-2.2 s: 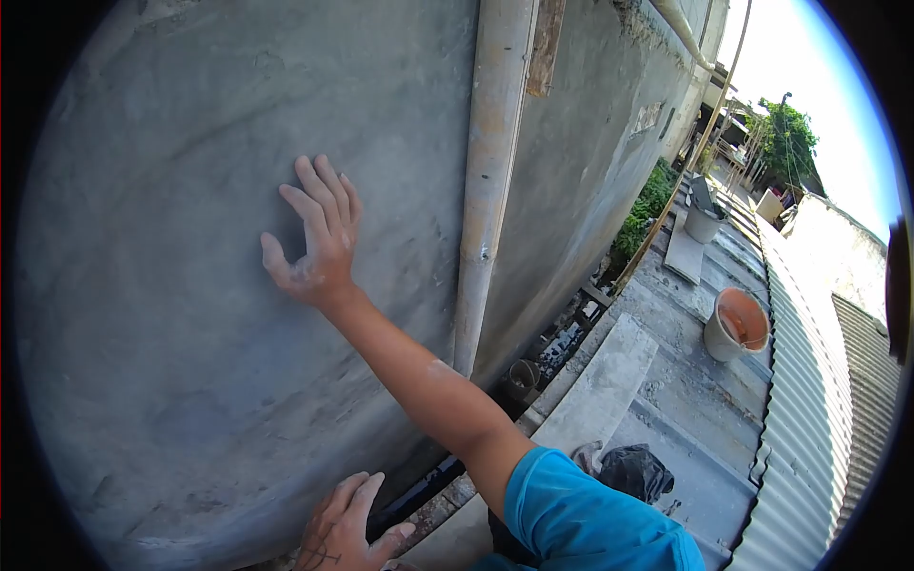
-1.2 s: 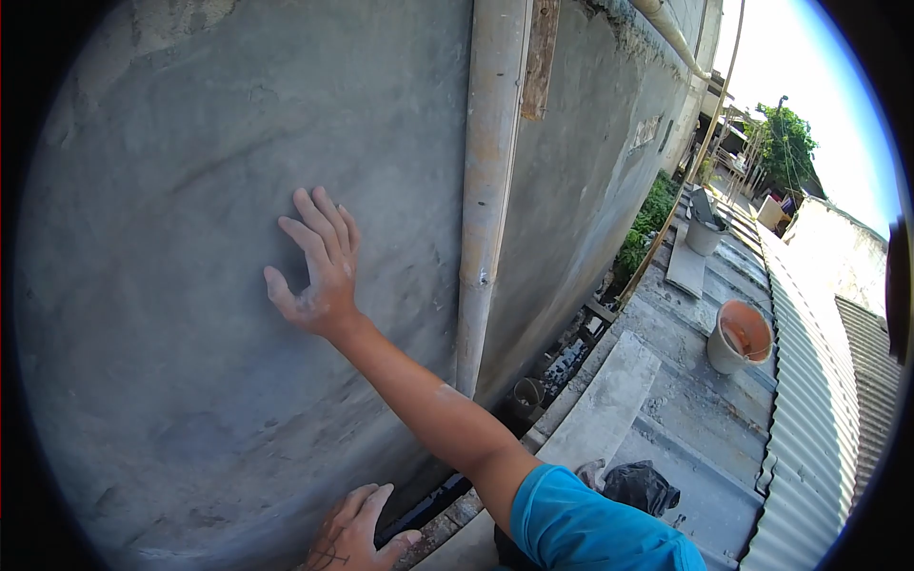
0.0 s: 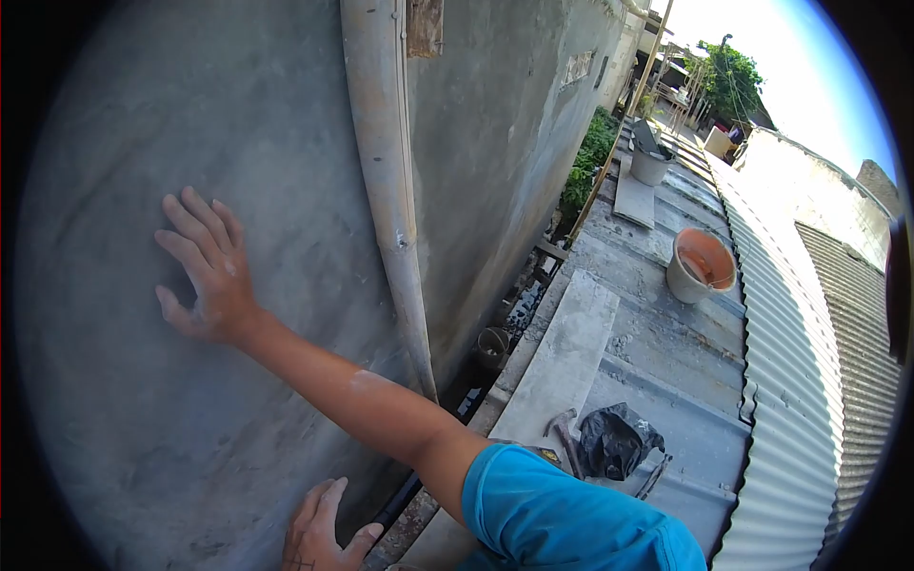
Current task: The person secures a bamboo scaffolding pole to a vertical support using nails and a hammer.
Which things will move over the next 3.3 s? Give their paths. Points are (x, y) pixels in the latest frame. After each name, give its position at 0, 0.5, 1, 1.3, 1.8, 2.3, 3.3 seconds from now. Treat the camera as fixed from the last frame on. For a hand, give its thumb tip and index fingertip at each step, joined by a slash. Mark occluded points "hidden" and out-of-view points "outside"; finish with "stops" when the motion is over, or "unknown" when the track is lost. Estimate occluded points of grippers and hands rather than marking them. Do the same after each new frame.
left hand: (373, 529)/(340, 482) (385, 520)/(342, 480) (427, 529)/(389, 495) (459, 525)/(418, 497) (376, 547)/(334, 522) outside outside
right hand: (171, 290)/(165, 243) (172, 292)/(165, 243) (159, 283)/(155, 247) (146, 330)/(142, 269) (161, 240)/(187, 191) unknown

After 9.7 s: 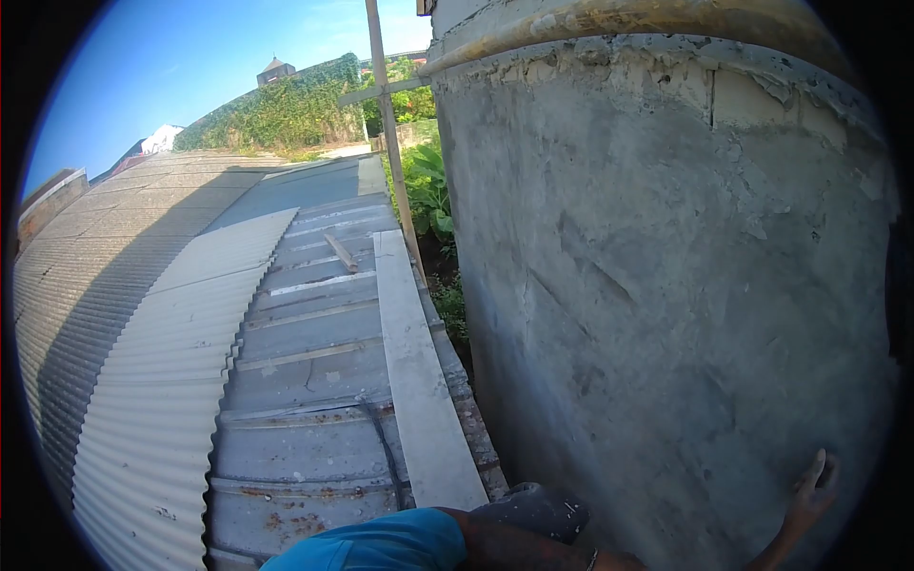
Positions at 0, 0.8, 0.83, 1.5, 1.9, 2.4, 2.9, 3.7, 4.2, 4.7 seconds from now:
right hand: (824, 455)/(815, 463) (826, 452)/(817, 461) (826, 452)/(817, 461) (827, 452)/(818, 460) (827, 451)/(817, 459) (829, 449)/(819, 457) (831, 445)/(819, 458) (835, 433)/(818, 457) (844, 436)/(825, 466) (845, 434)/(825, 465)

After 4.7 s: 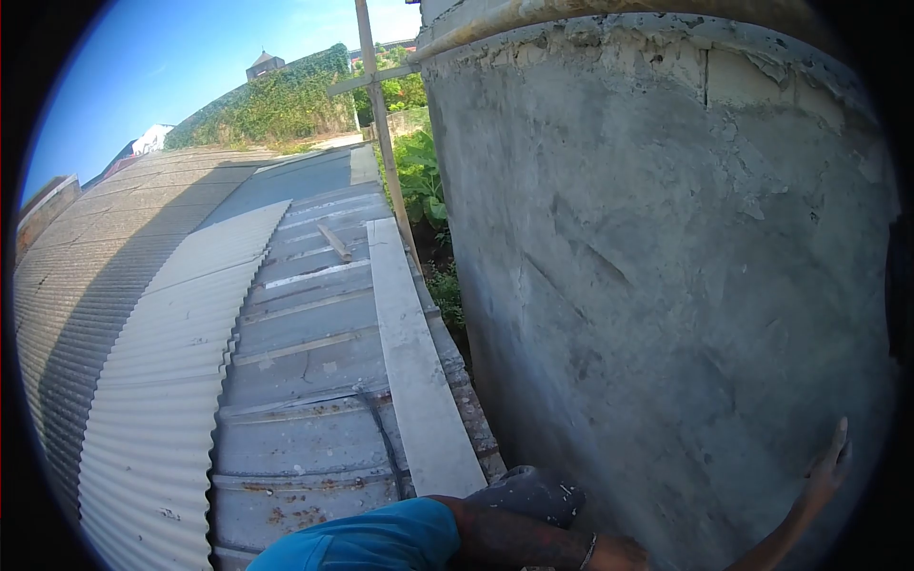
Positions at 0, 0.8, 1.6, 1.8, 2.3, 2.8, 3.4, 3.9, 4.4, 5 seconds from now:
left hand: outside outside outside outside outside outside outside outside outside outside/(750, 541)
right hand: (846, 420)/(826, 451) (843, 419)/(823, 452) (843, 416)/(825, 442) (848, 415)/(828, 442) (839, 415)/(825, 452) (842, 415)/(824, 446) (839, 416)/(826, 432) (837, 414)/(822, 450) unknown

